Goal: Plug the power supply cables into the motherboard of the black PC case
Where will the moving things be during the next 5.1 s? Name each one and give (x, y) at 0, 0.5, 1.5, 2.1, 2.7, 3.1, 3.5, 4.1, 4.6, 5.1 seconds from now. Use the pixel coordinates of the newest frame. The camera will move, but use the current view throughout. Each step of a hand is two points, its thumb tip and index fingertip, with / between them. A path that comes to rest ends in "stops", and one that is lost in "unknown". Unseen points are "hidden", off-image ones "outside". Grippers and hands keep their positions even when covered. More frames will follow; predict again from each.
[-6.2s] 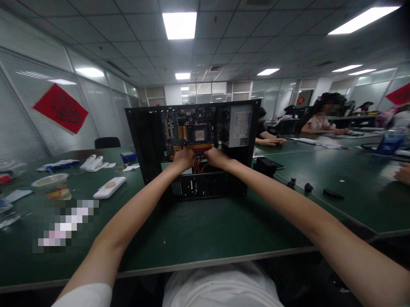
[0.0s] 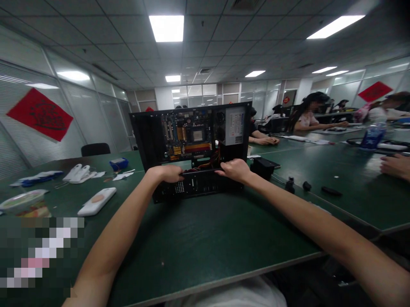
multicolored power supply cable bundle: (216, 159) (216, 159) (199, 160) (202, 157) (208, 151) (210, 154) (204, 161) (198, 161) (200, 162) (197, 162)
left hand: (183, 180)/(181, 180) (179, 184)/(179, 186) (191, 157)/(192, 156) (182, 170)/(191, 148) (198, 154)/(209, 129) (194, 156)/(203, 135) (193, 158)/(198, 149) (187, 153)/(191, 146) (193, 156)/(199, 151) (195, 153)/(200, 153)
right hand: (216, 172)/(225, 170) (218, 175)/(228, 173) (190, 173)/(190, 167) (196, 148)/(192, 151) (204, 143)/(201, 147) (197, 144)/(203, 149) (192, 149)/(199, 151) (194, 144)/(195, 139) (201, 153)/(196, 152) (200, 152)/(197, 150)

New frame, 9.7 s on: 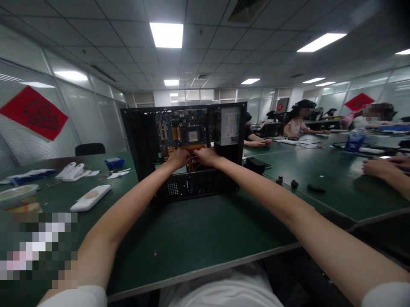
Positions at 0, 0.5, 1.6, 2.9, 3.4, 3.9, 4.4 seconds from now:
multicolored power supply cable bundle: (192, 162) (193, 162) (193, 162) (194, 161) (207, 160) stops
left hand: (190, 158)/(191, 159) (190, 158)/(191, 159) (189, 158)/(188, 159) (190, 160)/(191, 162) (205, 173)/(199, 175) (204, 170)/(195, 174) (187, 155)/(185, 167)
right hand: (196, 160)/(195, 155) (201, 157)/(199, 158) (201, 158)/(199, 158) (199, 158)/(199, 156) (229, 168)/(226, 168) (227, 173)/(225, 170) (227, 171)/(230, 167)

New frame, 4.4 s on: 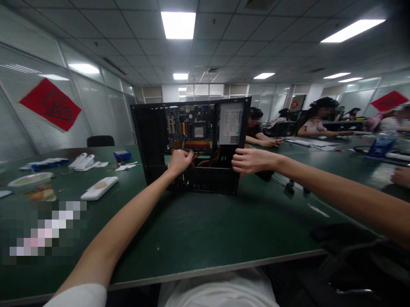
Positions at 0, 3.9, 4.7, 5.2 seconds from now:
black PC case: (192, 147) (174, 157) (181, 154) (186, 151)
left hand: (193, 151)/(191, 164) (158, 157)/(154, 165) (174, 164)/(169, 169) (179, 181)/(178, 178)
right hand: (235, 171)/(238, 167) (144, 195)/(152, 189) (187, 193)/(186, 176) (217, 182)/(207, 174)

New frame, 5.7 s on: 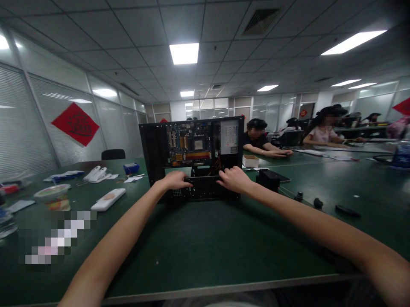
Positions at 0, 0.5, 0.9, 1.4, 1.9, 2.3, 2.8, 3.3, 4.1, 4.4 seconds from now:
multicolored power supply cable bundle: (216, 167) (216, 167) (216, 167) (207, 170) (195, 163) (193, 159) (200, 166) (199, 167) (202, 170) (204, 172)
left hand: (192, 186)/(185, 183) (189, 189)/(182, 191) (189, 189)/(182, 192) (195, 173)/(192, 178) (192, 175)/(200, 156) (187, 158)/(190, 151) (192, 161)/(200, 146) (192, 161)/(200, 138) (194, 165)/(202, 143) (195, 166)/(204, 140)
right hand: (218, 180)/(222, 175) (219, 184)/(224, 180) (201, 182)/(202, 184) (202, 186)/(205, 186) (195, 157)/(193, 161) (190, 156)/(202, 169) (192, 155)/(197, 160) (193, 153)/(193, 148) (192, 156)/(190, 155) (194, 165)/(189, 157)

